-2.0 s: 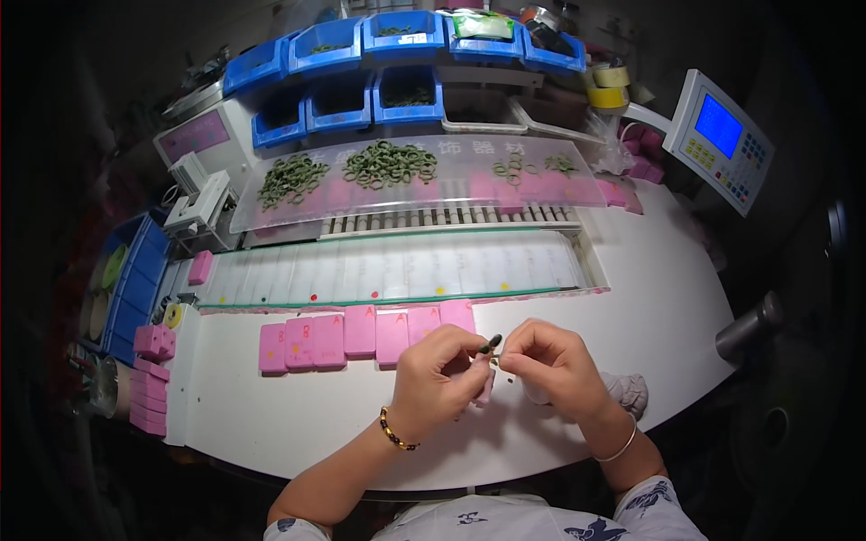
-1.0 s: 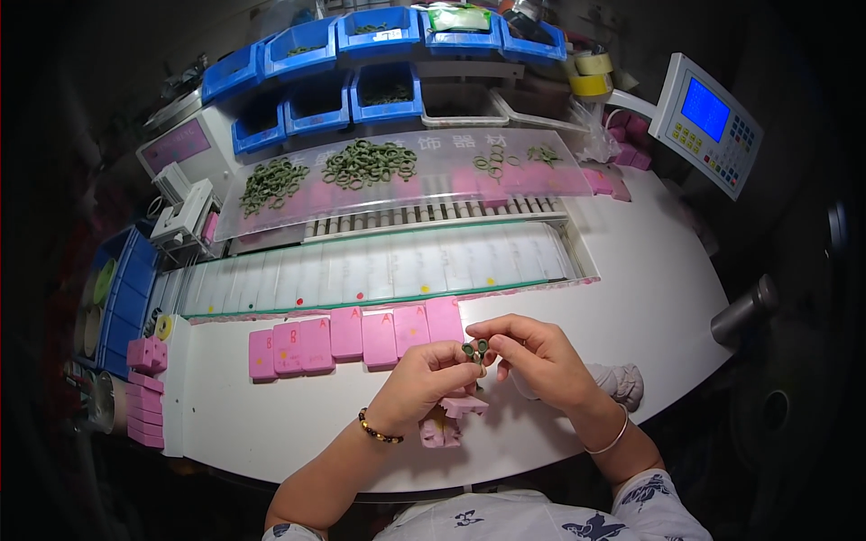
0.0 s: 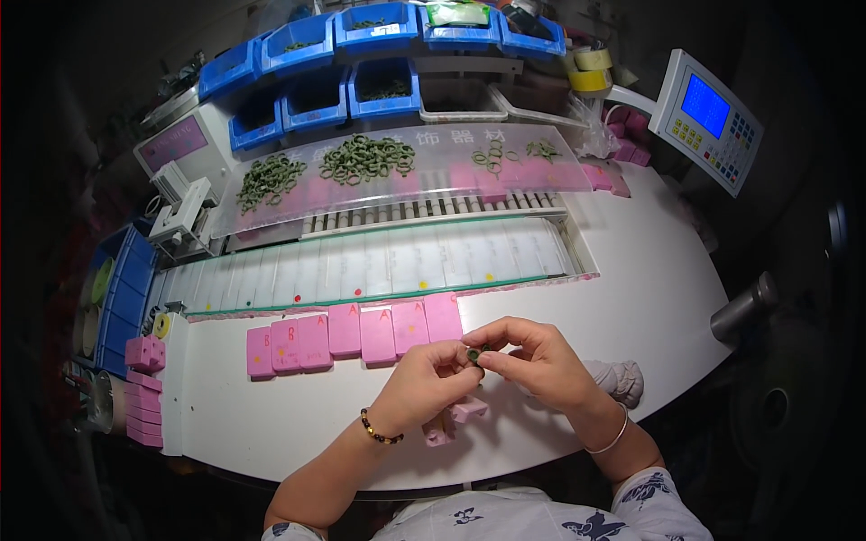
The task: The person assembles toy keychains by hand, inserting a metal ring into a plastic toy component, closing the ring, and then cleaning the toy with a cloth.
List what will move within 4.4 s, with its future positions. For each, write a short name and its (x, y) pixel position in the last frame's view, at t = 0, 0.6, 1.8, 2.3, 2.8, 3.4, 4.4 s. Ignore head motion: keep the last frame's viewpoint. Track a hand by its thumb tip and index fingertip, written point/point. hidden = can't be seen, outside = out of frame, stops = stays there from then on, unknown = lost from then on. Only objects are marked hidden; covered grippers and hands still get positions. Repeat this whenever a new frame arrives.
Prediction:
pale pink rubber mold: (452, 419) (463, 420) hidden (467, 376) (440, 350) (400, 361) (434, 364)
tied gray cloth bundle: (606, 380) (606, 380) (606, 380) (606, 380) (606, 380) (572, 405) (593, 305)
green two-lobed wax piece: (474, 356) hidden (456, 371) hidden hidden hidden hidden
left hand: (475, 374)/(476, 375) (488, 377)/(487, 378) (450, 374)/(440, 367) (432, 321)/(473, 331) (396, 301)/(451, 320) (364, 295)/(417, 315) (422, 319)/(459, 333)
right hand: (483, 358)/(468, 341) (491, 369)/(485, 357) (506, 376)/(505, 363) (471, 408)/(445, 391) (463, 433)/(439, 412) (526, 430)/(512, 378) (559, 362)/(542, 328)

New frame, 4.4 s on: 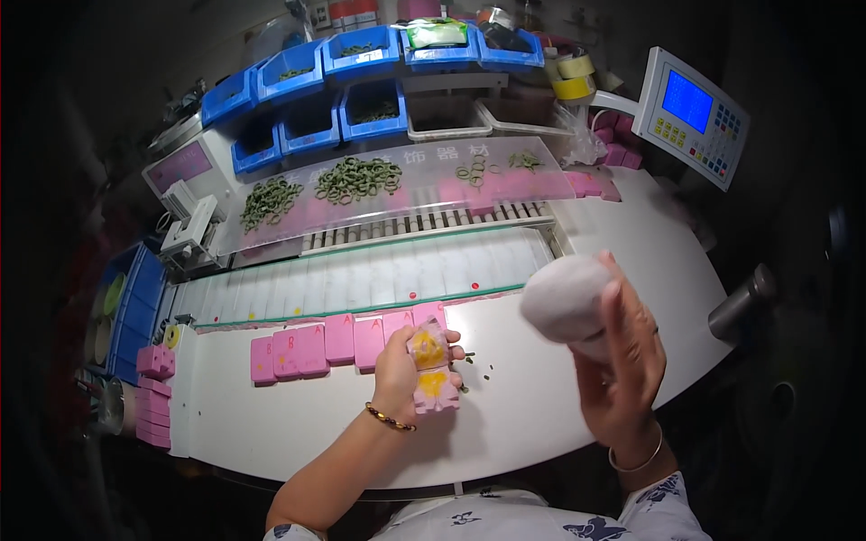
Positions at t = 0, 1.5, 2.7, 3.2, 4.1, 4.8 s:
pale pink rubber mold: (432, 367) (397, 340) (434, 377) (401, 332) (242, 275) (242, 275)
pink rubber mold: (429, 314) (429, 314) (429, 314) (436, 315) (450, 317) (454, 304)
tied gray cloth bundle: (574, 306) (446, 396) (578, 347) stops
left hand: (421, 324)/(456, 337) (354, 345)/(381, 315) (448, 384)/(446, 365) (429, 350)/(412, 323) (452, 323)/(461, 290) (464, 335)/(432, 293)
right hand: (548, 364)/(525, 329) (478, 415)/(431, 395) (461, 387)/(470, 369) (440, 333)/(450, 319) (452, 356)/(454, 269) (486, 296)/(478, 259)

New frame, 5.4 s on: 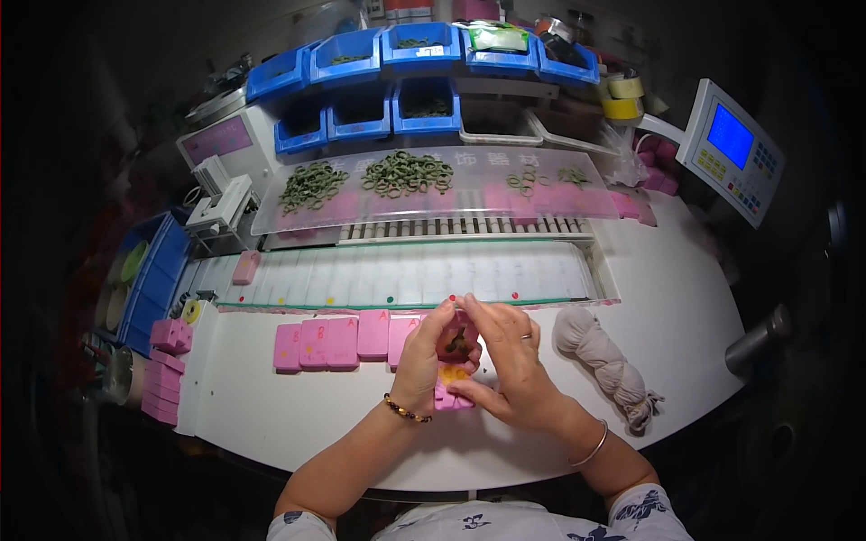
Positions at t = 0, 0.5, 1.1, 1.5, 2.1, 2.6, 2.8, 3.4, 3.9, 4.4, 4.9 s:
pink rubber mold: (456, 362) (466, 367) (474, 396) (465, 390) (458, 400) (462, 401) (467, 401) (470, 400) (507, 202) (526, 348) (467, 356)
green two-lobed wax piece: (457, 344) (478, 331) (504, 315) (491, 334) (491, 336) (493, 337) (494, 335) (488, 336) hidden hidden hidden
left hand: (445, 301)/(466, 320) (434, 309)/(451, 325) (485, 332)/(504, 330) (478, 344)/(483, 345) (481, 348)/(487, 359) (484, 349)/(491, 359) (486, 349)/(493, 358) (487, 353)/(484, 356) (531, 172)/(529, 195) (516, 303)/(544, 323) (446, 297)/(497, 326)
right hand: (454, 385)/(470, 303) (472, 366)/(464, 354) (514, 336)/(525, 333) (491, 361)/(500, 357) (507, 341)/(491, 320) (508, 340)/(489, 324) (512, 336)/(492, 320) (519, 322)/(503, 312) (592, 332)/(587, 317) (539, 378)/(523, 354) (554, 382)/(541, 351)

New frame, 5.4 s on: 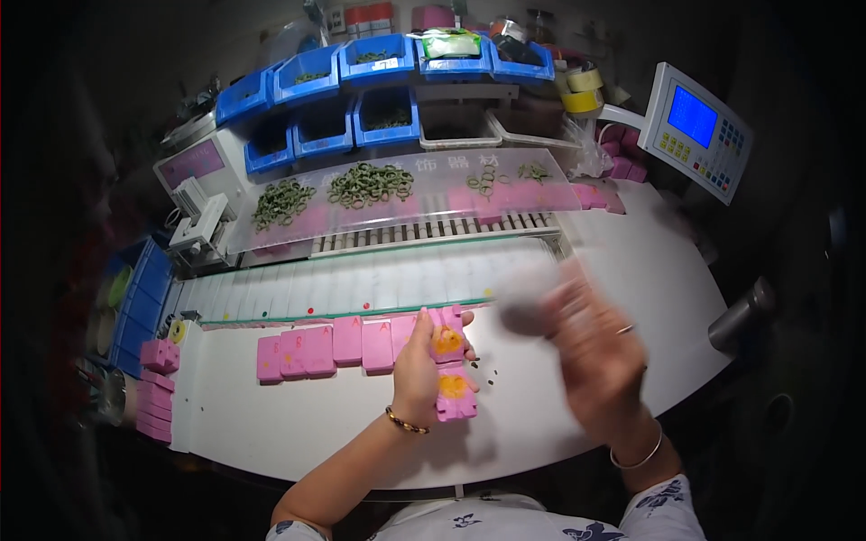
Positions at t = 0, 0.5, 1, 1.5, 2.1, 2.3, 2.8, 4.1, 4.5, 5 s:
pink rubber mold: (451, 364) (410, 344) (355, 343) (410, 345) (416, 354) (401, 332) (301, 273) (230, 279) stops
pink rubber mold: (403, 334) (403, 334) (403, 334) (403, 334) (403, 334) (406, 336) (412, 340) (449, 311) (451, 353) (417, 371)
tied gray cloth bundle: (548, 308) (458, 398) (481, 380) (567, 354) stops
green wax ring: hidden hidden hidden hidden hidden hidden hidden (466, 305) (443, 327) (412, 356)
left hand: (420, 310)/(465, 315) (374, 337)/(416, 307) (310, 329)/(343, 307) (389, 321)/(415, 323) (396, 366)/(420, 342) (397, 350)/(401, 320) (313, 281)/(293, 274) (455, 345)/(431, 298) (446, 330)/(448, 322) (406, 322)/(418, 338)
right hand: (550, 349)/(528, 310) (501, 413)/(452, 387) (513, 402)/(473, 377) (494, 365)/(482, 319) (450, 336)/(455, 303) (428, 317)/(427, 275) (419, 368)/(402, 307) (482, 302)/(474, 271) (452, 350)/(435, 311) (427, 370)/(429, 318)

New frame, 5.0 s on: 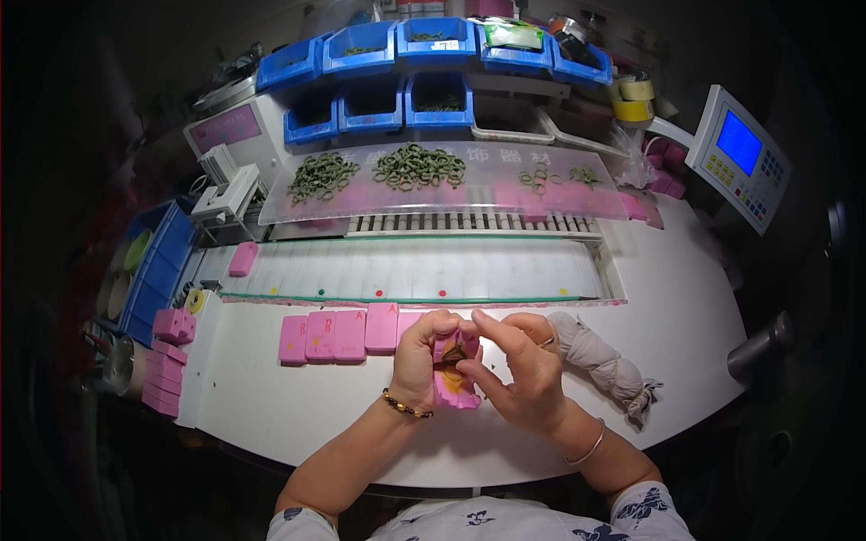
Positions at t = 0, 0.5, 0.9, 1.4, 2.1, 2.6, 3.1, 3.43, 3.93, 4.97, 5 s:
pink rubber mold: (456, 368) (456, 359) (468, 385) (468, 392) (471, 364) (474, 363) (424, 349) (500, 235) (515, 346) (473, 376) (474, 377)
tied gray cloth bundle: (602, 364) (602, 364) (602, 364) (602, 364) (602, 364) (602, 364) (602, 364) (602, 364) (602, 364) (515, 390) (514, 391)
green wax ring: (453, 352) (454, 359) (514, 311) (481, 327) (479, 333) (486, 336) hidden hidden hidden hidden hidden
left hand: (448, 316)/(459, 334) (433, 306)/(447, 325) (466, 309)/(487, 337) (481, 338)/(491, 341) (477, 336)/(482, 325) (478, 337)/(484, 325) (474, 316)/(468, 320) (517, 187)/(514, 194) (495, 307)/(533, 326) (444, 326)/(484, 325) (447, 328)/(486, 325)
right hand: (466, 368)/(480, 315) (470, 367)/(470, 347) (527, 316)/(539, 305) (494, 358)/(503, 354) (501, 344)/(511, 338) (502, 342)/(504, 330) (541, 324)/(547, 301) (552, 344)/(570, 313) (523, 382)/(513, 360) (551, 392)/(520, 364) (537, 404)/(502, 379)

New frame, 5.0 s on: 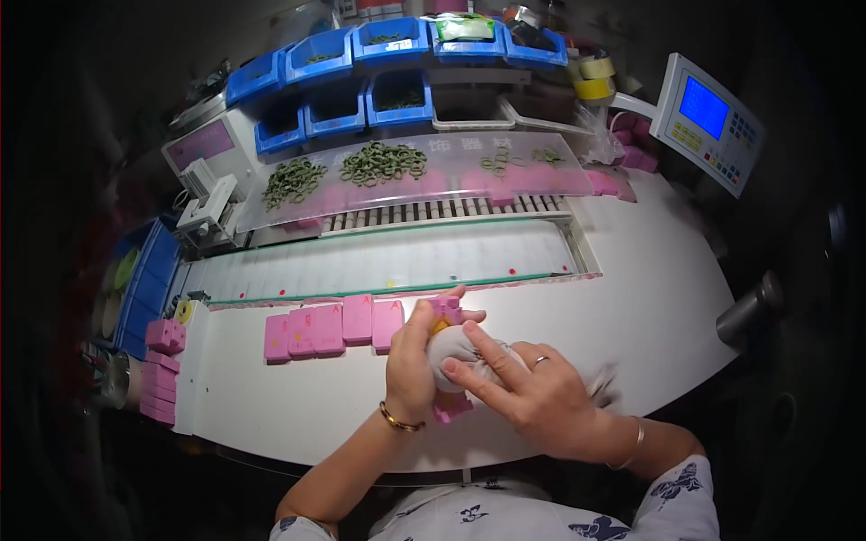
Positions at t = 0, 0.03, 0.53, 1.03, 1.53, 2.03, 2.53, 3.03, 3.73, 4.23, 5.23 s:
pink rubber mold: (448, 358) (450, 360) (405, 346) (395, 360) (418, 338) (446, 357) (476, 361) (487, 343) (477, 360) (321, 264) (303, 254)
pink rubber mold: (387, 325) (387, 325) (387, 325) (387, 325) (387, 325) (387, 325) (387, 325) (387, 325) (387, 325) (387, 325) (475, 295)
tied gray cloth bundle: (480, 362) (481, 365) (457, 395) (474, 384) (554, 332) (580, 338) stops
left hand: (415, 312)/(457, 310) (418, 314)/(459, 309) (378, 333)/(414, 290) (360, 324)/(375, 288) (395, 302)/(433, 311) (417, 313)/(437, 324) (464, 354)/(462, 344) (482, 371)/(467, 339) (459, 380)/(462, 350) (343, 279)/(323, 266) (475, 327)/(472, 269)
right hand: (523, 366)/(485, 339) (512, 380)/(471, 356) (496, 417)/(441, 394) (509, 403)/(464, 374) (549, 338)/(537, 296) (481, 397)/(476, 392) (500, 390)/(492, 383) (494, 367)/(508, 343) (492, 375)/(490, 343) (446, 339)/(445, 279) (461, 337)/(471, 267)

